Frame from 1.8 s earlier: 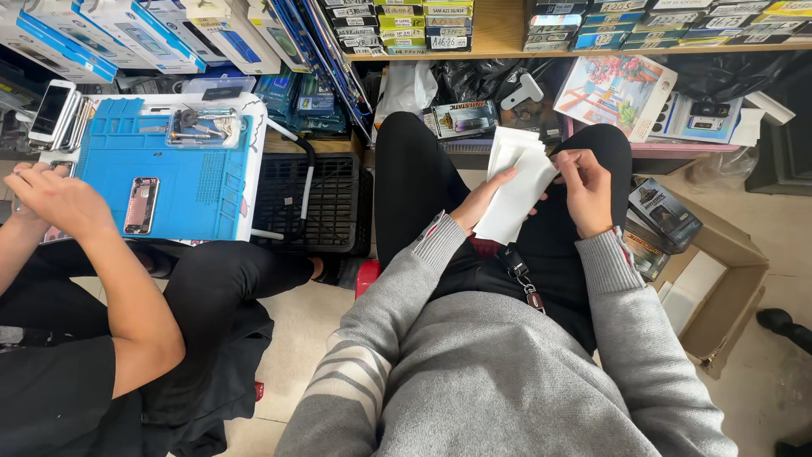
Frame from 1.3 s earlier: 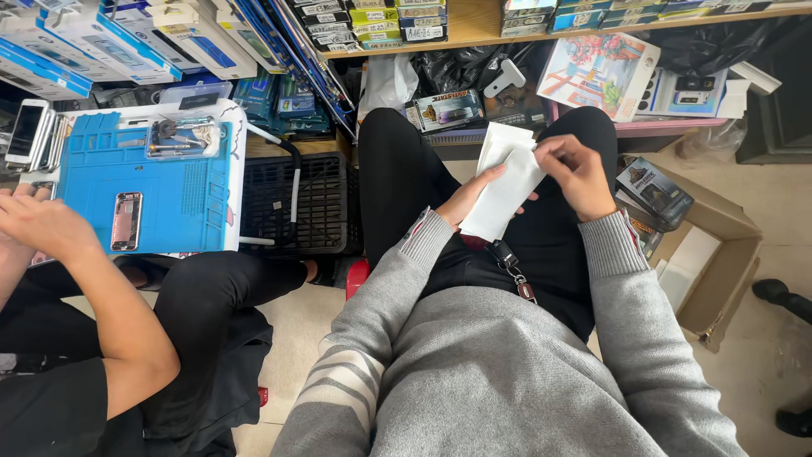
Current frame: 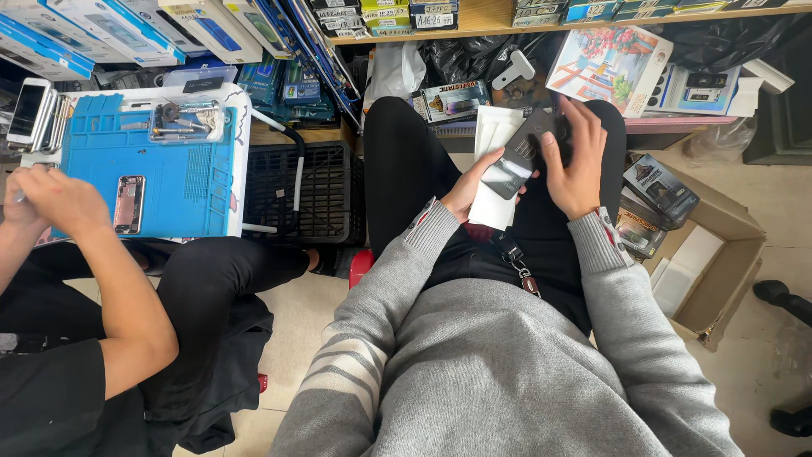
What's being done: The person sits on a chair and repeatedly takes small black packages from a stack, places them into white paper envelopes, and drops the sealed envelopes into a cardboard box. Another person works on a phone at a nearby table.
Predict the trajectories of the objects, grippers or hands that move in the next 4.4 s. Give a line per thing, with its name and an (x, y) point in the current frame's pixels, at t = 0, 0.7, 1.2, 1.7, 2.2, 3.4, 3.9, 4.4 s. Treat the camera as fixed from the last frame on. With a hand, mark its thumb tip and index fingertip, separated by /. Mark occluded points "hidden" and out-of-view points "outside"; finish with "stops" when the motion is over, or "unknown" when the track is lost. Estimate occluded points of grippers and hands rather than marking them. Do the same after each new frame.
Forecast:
stack of white paper envelopes: (494, 163) (462, 151) (486, 160) (466, 150) (489, 162) (487, 148) stops
white paper envelope: (497, 180) (475, 166) (489, 177) (475, 165) (491, 179) (513, 186) stops
black screen protector package: (523, 154) (486, 131) (509, 148) (491, 131) (512, 151) (597, 107) (593, 111) (592, 112)
left hand: (507, 148)/(529, 164) (465, 125)/(499, 138) (491, 141)/(526, 153) (471, 127)/(501, 137) (496, 142)/(522, 165) (525, 165)/(510, 161) stops
right hand: (550, 132)/(562, 96) (476, 197)/(462, 165) (542, 142)/(546, 103) (474, 197)/(462, 164) (526, 150)/(517, 116) (605, 112)/(618, 104) (604, 114)/(616, 105) (604, 117)/(608, 114)

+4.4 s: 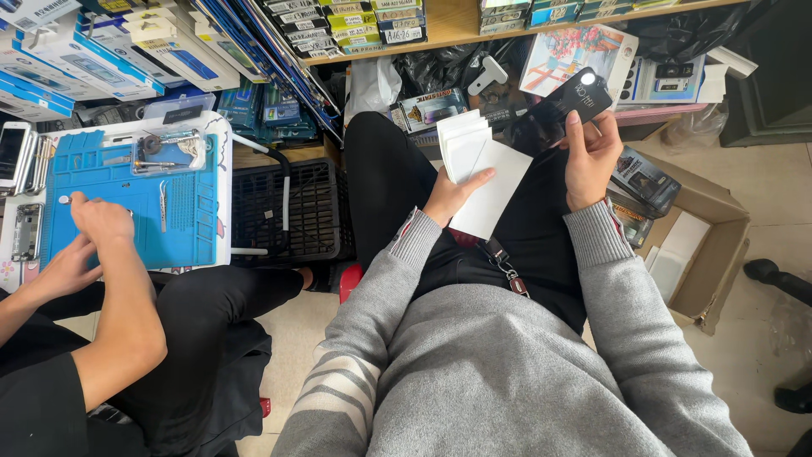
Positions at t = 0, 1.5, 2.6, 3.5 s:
stack of white paper envelopes: (464, 152) (462, 151) (456, 149) (449, 166)
white paper envelope: (491, 189) (492, 190) (497, 174) (701, 215)
black screen protector package: (562, 112) (530, 125) hidden hidden
left hand: (504, 173)/(488, 167) (501, 169)/(487, 159) (498, 168)/(484, 152) (474, 163)/(466, 149)
right hand: (574, 115)/(578, 112) (538, 133)/(555, 99) (513, 151)/(522, 127) (723, 200)/(727, 205)

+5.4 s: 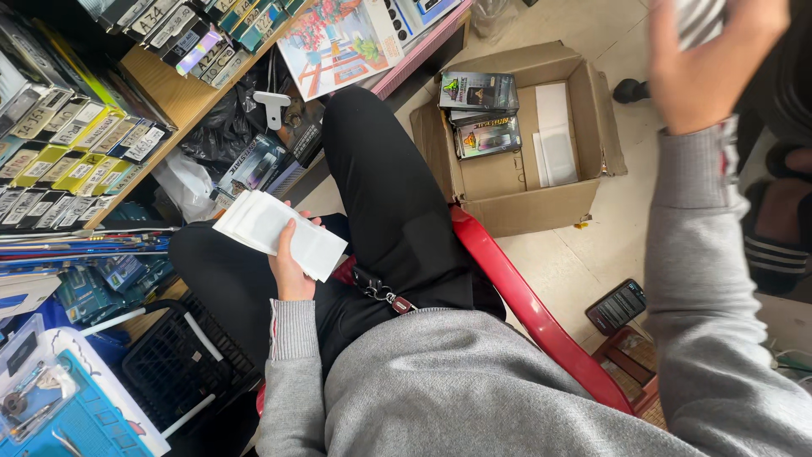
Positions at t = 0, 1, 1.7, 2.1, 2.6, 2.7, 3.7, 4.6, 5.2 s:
white paper envelope: hidden hidden (302, 239) (312, 236) (312, 239) (313, 237) (305, 234) (290, 238) (283, 243)
black screen protector package: hidden hidden hidden hidden hidden hidden (332, 152) (271, 207) (266, 215)
left hand: (292, 223)/(285, 207) (291, 217)/(295, 205) (258, 223)/(312, 215) (277, 219)/(326, 214) (278, 217)/(324, 219) (279, 217)/(327, 218) (282, 217)/(319, 212) (253, 219)/(288, 202) (250, 223)/(288, 208)
right hand: outside (440, 79)/(440, 74) (300, 190)/(303, 183) (308, 187)/(313, 185) (314, 198)/(315, 192) (314, 193)/(317, 190) (335, 117)/(337, 119) (280, 245)/(248, 217) (283, 220)/(252, 205)

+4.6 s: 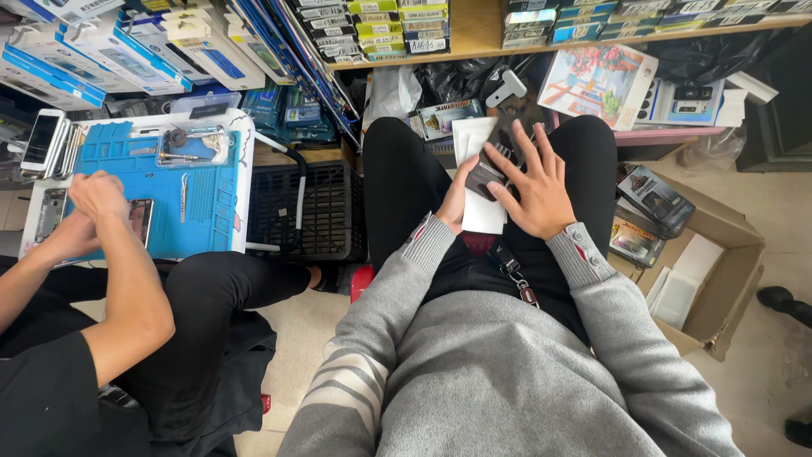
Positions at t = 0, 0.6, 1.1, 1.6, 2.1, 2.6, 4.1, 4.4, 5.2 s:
stack of white paper envelopes: (478, 171) (475, 171) (484, 178) (478, 159) (480, 159) (478, 156) (475, 156) (471, 157) (465, 166)
white paper envelope: (483, 185) (479, 185) (488, 192) (505, 200) (506, 200) (505, 199) (503, 197) (501, 197) (693, 183)
black screen protector package: (502, 154) (495, 156) (513, 161) (582, 121) (582, 120) (585, 120) (546, 137) hidden hidden
left hand: (479, 152)/(503, 161) (475, 152)/(506, 164) (495, 158)/(520, 172) (514, 177)/(499, 179) (516, 179)/(499, 180) (512, 177)/(498, 174) (512, 174)/(501, 172) (511, 171)/(500, 168) (490, 161)/(487, 150)
right hand: (490, 184)/(486, 147) (512, 169)/(500, 142) (539, 147)/(541, 149) (613, 126)/(617, 130) (614, 127)/(618, 129) (617, 125)/(616, 126) (561, 143)/(574, 115) (520, 167)/(523, 153) (699, 189)/(706, 185)

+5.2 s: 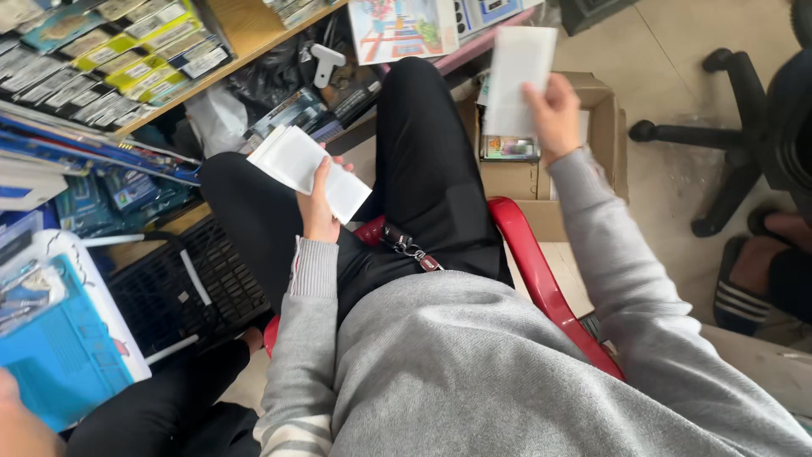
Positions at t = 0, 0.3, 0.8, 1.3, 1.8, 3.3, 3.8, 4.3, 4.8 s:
stack of white paper envelopes: (308, 174) (312, 173) (326, 172) (324, 177) (325, 168) (337, 162) (332, 174) (320, 170) (329, 174)
white paper envelope: (519, 81) (649, 58) hidden hidden hidden hidden hidden hidden hidden
black screen protector package: hidden hidden hidden hidden hidden (391, 94) (362, 135) (335, 137) (342, 145)
left hand: (327, 158)/(322, 146) (328, 160)/(324, 149) (324, 153)/(338, 145) (352, 158)/(345, 152) (320, 159)/(361, 160) (355, 171)/(370, 167) (334, 159)/(370, 166) (319, 155)/(351, 156) (323, 158)/(362, 169)
right hand: (525, 84)/(530, 77) (666, 49)/(672, 41) (590, 188)/(599, 189) (392, 89)/(388, 84) (364, 131)/(367, 125) (420, 67)/(422, 62) (385, 99)/(383, 90) (347, 140)/(327, 103) (354, 134)/(333, 95)

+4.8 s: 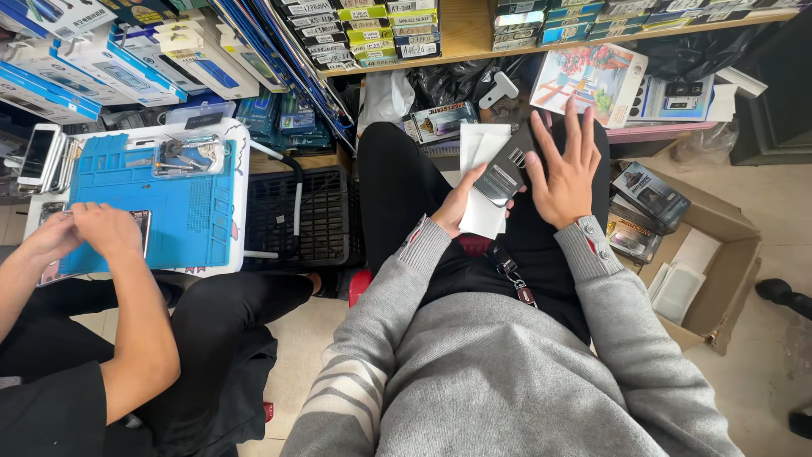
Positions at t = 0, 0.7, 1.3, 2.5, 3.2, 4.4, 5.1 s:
stack of white paper envelopes: (483, 176) (476, 172) (476, 161) (476, 161) (470, 157) (465, 172) (465, 176)
white paper envelope: (486, 188) (488, 184) (505, 193) (504, 192) (501, 191) (666, 147) outside
black screen protector package: (511, 159) (532, 151) (579, 120) (556, 131) (525, 141) hidden hidden
left hand: (488, 161)/(512, 186) (497, 164)/(501, 175) (511, 182)/(499, 178) (512, 181)/(497, 181) (509, 176)/(499, 171) (496, 172)/(491, 162) (491, 175)/(482, 166)
right hand: (529, 154)/(530, 116) (552, 141)/(558, 149) (603, 125)/(606, 122) (570, 136)/(571, 130) (537, 153)/(537, 135) (662, 161)/(667, 157) outside

